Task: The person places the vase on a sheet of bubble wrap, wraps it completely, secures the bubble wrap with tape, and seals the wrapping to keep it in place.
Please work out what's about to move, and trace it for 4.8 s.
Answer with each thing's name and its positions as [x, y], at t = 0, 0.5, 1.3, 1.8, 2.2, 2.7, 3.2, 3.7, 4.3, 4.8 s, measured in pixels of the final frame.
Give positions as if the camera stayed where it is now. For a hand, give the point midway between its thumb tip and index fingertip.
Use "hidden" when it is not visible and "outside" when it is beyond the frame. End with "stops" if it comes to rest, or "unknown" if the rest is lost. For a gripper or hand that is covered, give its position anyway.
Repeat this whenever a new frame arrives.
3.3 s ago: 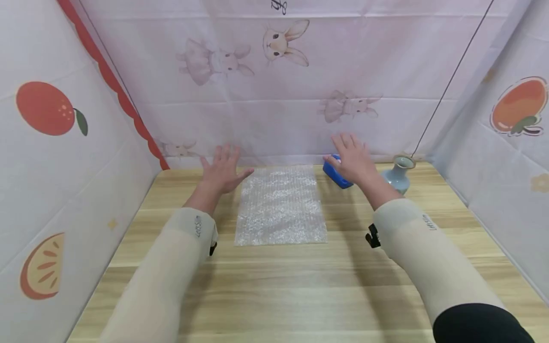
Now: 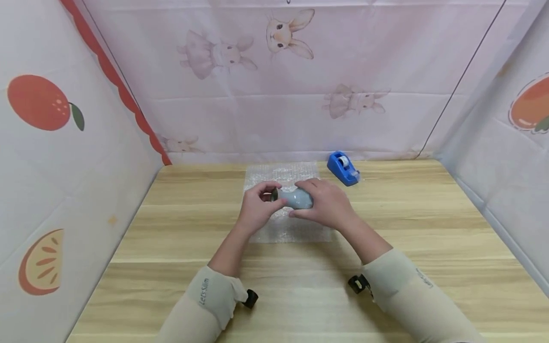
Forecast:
light blue ceramic vase: [293, 198] [288, 200] [282, 207] [279, 211] [279, 210] [279, 209] [279, 209] stops
left hand: [281, 193] [258, 195] [254, 199] [252, 204] [252, 202] [254, 202] [254, 203] [273, 206] [279, 210] [279, 209]
right hand: [288, 200] [306, 197] [299, 208] [296, 209] [297, 207] [308, 230] [308, 234] [310, 224] [304, 217] [286, 209]

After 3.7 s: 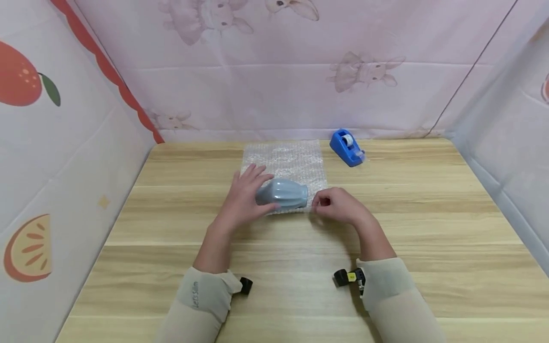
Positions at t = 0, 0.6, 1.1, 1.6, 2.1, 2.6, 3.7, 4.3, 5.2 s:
clear bubble wrap sheet: [283, 180] [282, 180] [281, 179] [282, 180] [281, 184] [283, 184] [283, 183] [282, 185] [283, 194]
left hand: [272, 192] [278, 195] [279, 195] [279, 191] [279, 187] [289, 191] [281, 196] [280, 202] [285, 206]
right hand: [311, 210] [305, 203] [285, 194] [286, 189] [285, 186] [286, 188] [283, 198] [288, 198] [290, 208]

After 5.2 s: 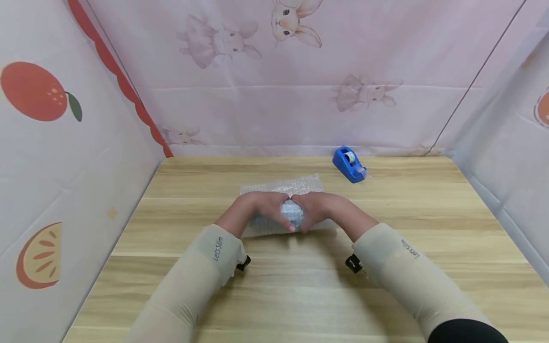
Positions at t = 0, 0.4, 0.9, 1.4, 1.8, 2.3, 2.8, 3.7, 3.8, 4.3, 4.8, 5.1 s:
left hand: [289, 218] [292, 215] [284, 222] [284, 222] [285, 219] [285, 217] [286, 212] [286, 215] [285, 216] [284, 210] [285, 207] [277, 211]
right hand: [293, 220] [291, 218] [291, 218] [291, 214] [288, 213] [291, 215] [290, 211] [291, 213] [291, 212] [288, 206] [293, 208] [292, 208]

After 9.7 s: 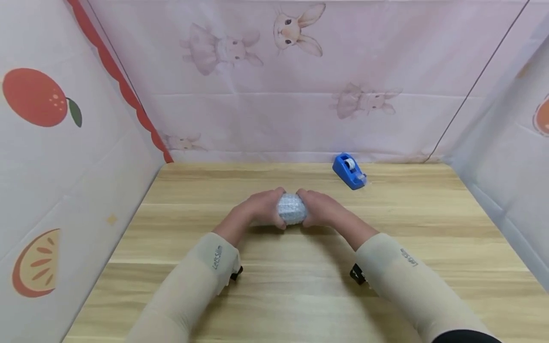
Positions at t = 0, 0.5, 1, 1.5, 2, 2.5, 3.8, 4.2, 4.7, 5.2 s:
left hand: [283, 213] [266, 214] [267, 211] [268, 210] [269, 218] [268, 218] [272, 208] [272, 213] stops

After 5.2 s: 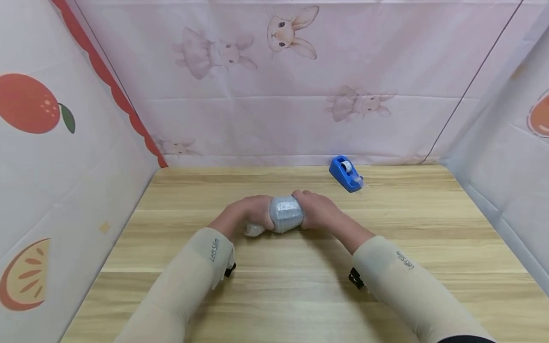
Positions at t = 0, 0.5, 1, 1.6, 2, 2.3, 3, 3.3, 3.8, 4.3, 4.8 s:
left hand: [270, 221] [268, 218] [270, 216] [270, 217] [270, 215] [271, 215] [270, 216] [271, 216] [271, 216] [287, 215] [283, 210]

